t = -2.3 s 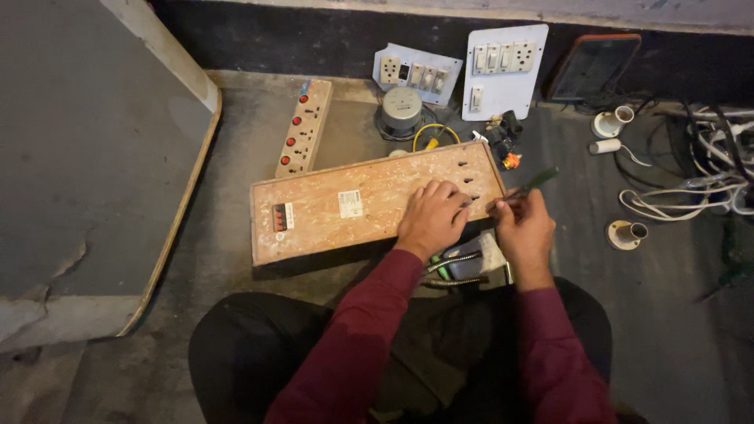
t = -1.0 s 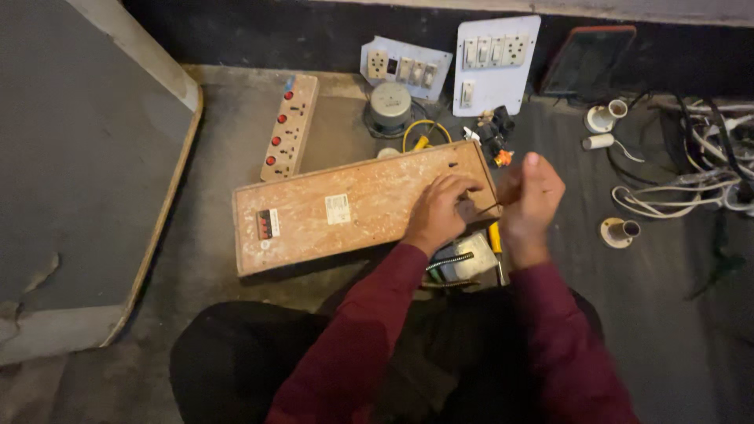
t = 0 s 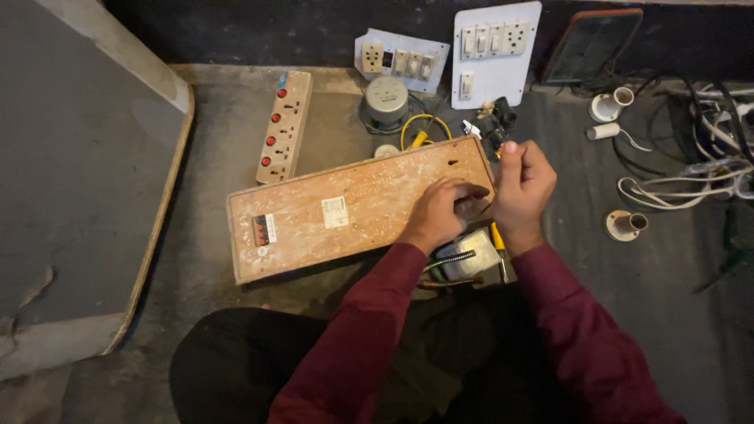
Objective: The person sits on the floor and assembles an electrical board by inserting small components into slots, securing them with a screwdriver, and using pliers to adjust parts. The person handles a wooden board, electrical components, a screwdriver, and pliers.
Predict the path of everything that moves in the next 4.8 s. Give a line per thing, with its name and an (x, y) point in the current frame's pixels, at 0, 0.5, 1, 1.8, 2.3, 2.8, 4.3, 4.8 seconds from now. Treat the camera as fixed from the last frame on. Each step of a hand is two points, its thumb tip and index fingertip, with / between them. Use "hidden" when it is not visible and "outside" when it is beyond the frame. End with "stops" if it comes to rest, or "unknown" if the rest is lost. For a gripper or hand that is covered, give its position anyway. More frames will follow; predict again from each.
green-handled screwdriver: (500, 188) (499, 181) (498, 169) (526, 193) (531, 198) (528, 217) (491, 206) (469, 221)
left hand: (470, 205)/(483, 193) (482, 205)/(486, 194) (475, 212)/(479, 193) (463, 206)/(485, 190) (466, 208)/(483, 193) (463, 207)/(483, 187) (417, 221)/(424, 201) (422, 214)/(422, 202)
right hand: (512, 144)/(510, 172) (515, 145)/(513, 167) (495, 147)/(494, 179) (531, 167)/(539, 170) (520, 193)/(544, 189) (517, 213)/(548, 218) (495, 201)/(497, 209) (478, 215)/(473, 230)

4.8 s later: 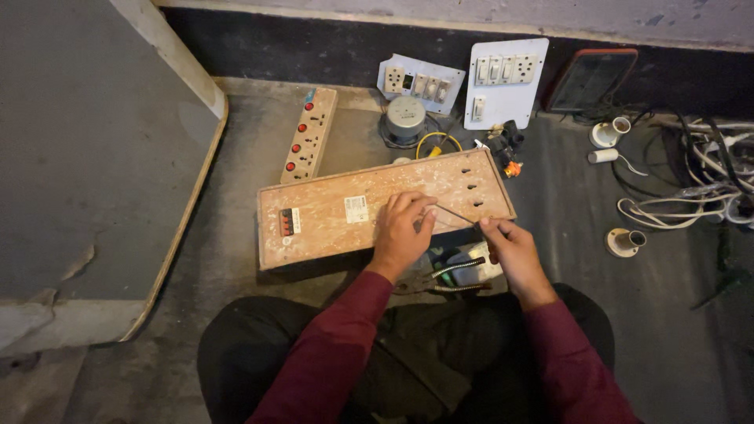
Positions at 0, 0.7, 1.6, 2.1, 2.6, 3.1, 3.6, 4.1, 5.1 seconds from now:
green-handled screwdriver: (476, 224) (543, 207) (521, 196) (515, 190) (515, 189) (512, 190) (516, 188) (509, 191) (509, 188)
left hand: (434, 213)/(434, 203) (465, 219)/(467, 212) (468, 217)/(466, 206) stops
right hand: (485, 219)/(480, 233) (565, 195)/(561, 203) (528, 180)/(538, 188) (509, 186)/(520, 178) (504, 176)/(531, 177) (503, 185)/(511, 178) (511, 175)/(526, 177) (502, 187)/(509, 179) (502, 182)/(513, 178)

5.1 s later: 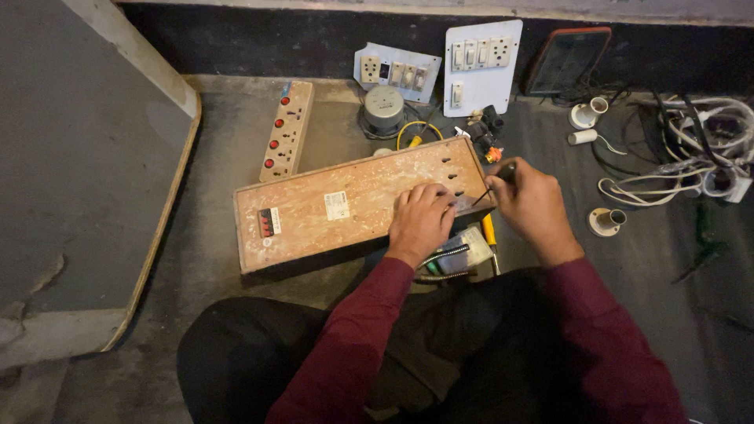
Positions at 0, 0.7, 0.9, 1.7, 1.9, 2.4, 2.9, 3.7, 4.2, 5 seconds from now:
green-handled screwdriver: (495, 184) (486, 184) (502, 186) (496, 199) (494, 200) (484, 203) (488, 206) (486, 206) (499, 204) (484, 214)
right hand: (487, 178)/(498, 173) (478, 185)/(489, 176) (500, 179)/(508, 170) (503, 208)/(513, 202) (501, 207)/(508, 199) (491, 194)/(497, 192) (503, 205)/(509, 208) (495, 205)/(500, 200) (501, 209)/(516, 211) (490, 209)/(496, 203)

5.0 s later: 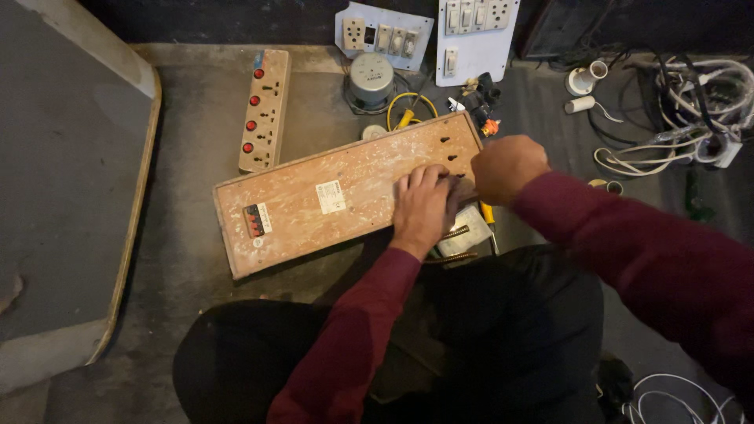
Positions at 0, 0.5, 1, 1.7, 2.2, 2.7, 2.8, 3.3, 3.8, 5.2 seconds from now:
left hand: (458, 192)/(456, 179) (454, 192)/(454, 179) (457, 192)/(455, 178) (455, 195)/(453, 180) (457, 196)/(456, 182) (455, 195)/(455, 178) (456, 195)/(454, 179) (455, 196)/(455, 178) (456, 191)/(454, 182) (468, 185)/(476, 179)
right hand: (487, 186)/(492, 180) (492, 182)/(497, 177) (477, 187)/(497, 172) (496, 185)/(499, 184) (495, 198)/(505, 197) (487, 188)/(503, 187) (485, 183)/(499, 177) (501, 188)/(504, 186) (486, 186)/(493, 181) (491, 177)/(497, 171)

